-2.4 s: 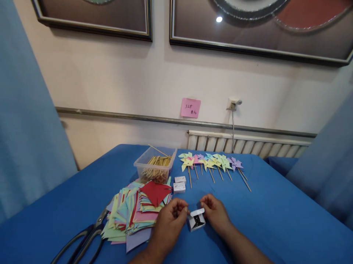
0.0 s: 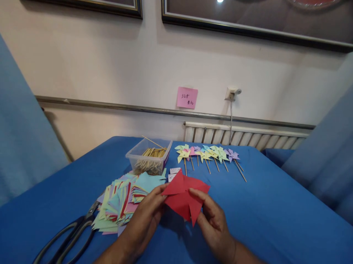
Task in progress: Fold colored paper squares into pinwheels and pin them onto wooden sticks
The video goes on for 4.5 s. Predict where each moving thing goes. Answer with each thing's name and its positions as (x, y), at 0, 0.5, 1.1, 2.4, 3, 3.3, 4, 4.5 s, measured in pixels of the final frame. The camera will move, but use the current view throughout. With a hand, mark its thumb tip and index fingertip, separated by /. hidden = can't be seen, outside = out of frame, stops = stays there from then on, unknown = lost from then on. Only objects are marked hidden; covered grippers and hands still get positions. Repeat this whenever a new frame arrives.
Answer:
red paper square: (185, 195) (181, 206) (177, 207) (184, 197) (179, 197) (173, 197) (176, 208) (180, 196)
left hand: (168, 192)/(175, 182) (172, 196)/(178, 194) (175, 199)/(174, 195) (168, 191)/(179, 186) (177, 195)/(185, 192) (176, 196)/(179, 194) (178, 204)/(180, 196) (175, 197)/(181, 196)
right hand: (195, 212)/(192, 193) (193, 212)/(185, 204) (195, 204)/(192, 190) (202, 193)/(202, 196) (196, 198)/(196, 201) (185, 208)/(186, 212) (189, 219)/(182, 216) (188, 214)/(184, 212)

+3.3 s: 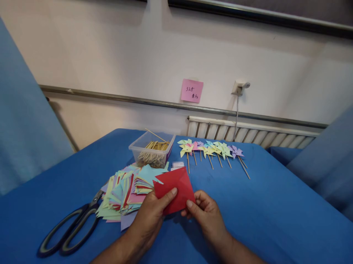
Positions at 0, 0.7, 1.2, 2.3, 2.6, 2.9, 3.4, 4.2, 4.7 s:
red paper square: (175, 190) (178, 200) (182, 189) (180, 195) (179, 194) (177, 192) (181, 194) (180, 195) (185, 215)
left hand: (177, 189)/(181, 187) (180, 197)/(182, 189) (177, 190)/(183, 189) (185, 197)/(185, 199) (182, 195)/(184, 197) (176, 188)/(180, 187) (183, 196)/(184, 198) (185, 198)/(185, 202) unknown
right hand: (187, 201)/(188, 205) (190, 211)/(184, 209) (190, 207)/(185, 204) (189, 201)/(189, 208) (189, 202)/(190, 204) (186, 212)/(185, 200) (191, 199)/(189, 209) (189, 202)/(189, 210) (187, 209)/(189, 193)

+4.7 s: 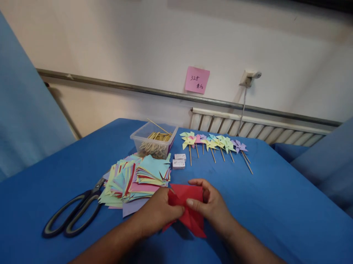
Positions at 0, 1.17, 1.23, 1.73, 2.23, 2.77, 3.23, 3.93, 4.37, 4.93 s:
red paper square: (185, 206) (174, 181) (172, 179) (180, 187) (183, 187) (183, 188) (183, 188) (185, 207) (193, 189) (188, 190)
right hand: (188, 200)/(190, 184) (196, 193)/(200, 176) (191, 199)/(193, 180) (188, 196)/(188, 202) (190, 192)/(194, 199) (191, 193)/(193, 200) (190, 193)/(193, 200) (184, 206)/(186, 183) (194, 186)/(200, 175) (198, 188)/(200, 176)

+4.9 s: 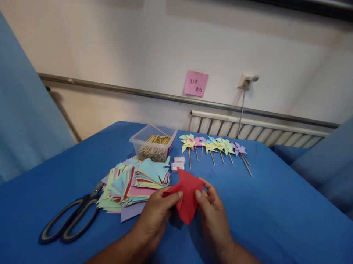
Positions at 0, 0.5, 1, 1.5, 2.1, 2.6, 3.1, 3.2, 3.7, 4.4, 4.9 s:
red paper square: (187, 194) (180, 191) (183, 195) (184, 195) (184, 210) (192, 193) (186, 199) (182, 196) (180, 198) (184, 202) (184, 202)
left hand: (184, 192)/(186, 189) (176, 189)/(179, 188) (185, 195)/(186, 195) (185, 195)/(184, 196) (184, 211)/(180, 210) (191, 200)/(189, 198) (185, 196)/(183, 198) (181, 192)/(181, 194) (179, 195)/(179, 196) (186, 202)/(183, 202) (185, 203)/(182, 205)
right hand: (198, 192)/(200, 179) (187, 208)/(183, 202) (188, 197)/(191, 205) (189, 198)/(192, 206) (189, 204)/(191, 184) (194, 192)/(199, 186) (199, 191)/(195, 186) (202, 191)/(198, 183) (189, 209)/(187, 208) (188, 204)/(195, 209) (188, 203)/(196, 208)

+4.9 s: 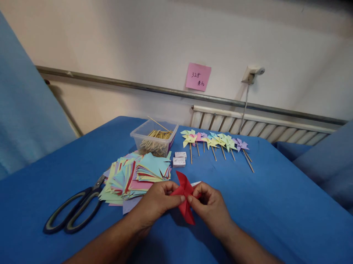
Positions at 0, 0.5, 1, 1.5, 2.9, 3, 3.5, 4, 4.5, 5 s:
red paper square: (185, 196) (184, 196) (187, 192) (182, 187) (168, 172) (167, 172) (169, 173) (172, 176) (179, 183) (176, 181)
small metal pin: hidden hidden hidden hidden hidden hidden (186, 174) (189, 172) (180, 186) (184, 183)
left hand: (186, 197)/(182, 199) (186, 194)/(181, 198) (187, 191)/(182, 195) (183, 186)/(174, 193) (169, 170)/(169, 174) (168, 171)/(167, 174) (169, 173)/(167, 179) (173, 177)/(165, 185) (181, 187)/(177, 191) (180, 184)/(175, 188)
right hand: (189, 197)/(196, 202) (187, 197)/(193, 200) (189, 192)/(196, 173) (199, 182)/(199, 173) (186, 177)/(184, 178) (185, 177)/(184, 177) (188, 172)/(190, 174) (191, 171)/(192, 172) (187, 192)/(179, 191) (190, 189)/(184, 188)

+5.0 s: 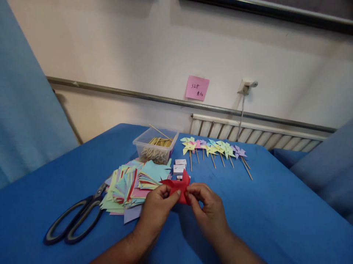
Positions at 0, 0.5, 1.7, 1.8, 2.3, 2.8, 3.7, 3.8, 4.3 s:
small metal pin: (186, 190) (188, 189) (198, 193) (198, 193) hidden hidden hidden hidden hidden
left hand: (182, 191)/(178, 195) (182, 191)/(176, 197) (179, 185)/(172, 192) (179, 185)/(172, 192) (180, 186)/(174, 193) stops
right hand: (192, 196)/(186, 195) (189, 192)/(188, 191) (205, 195)/(203, 192) (205, 195)/(204, 193) (201, 194)/(200, 196) (202, 193)/(200, 195) (201, 192)/(200, 193) (202, 192)/(201, 194) (208, 192)/(204, 191)

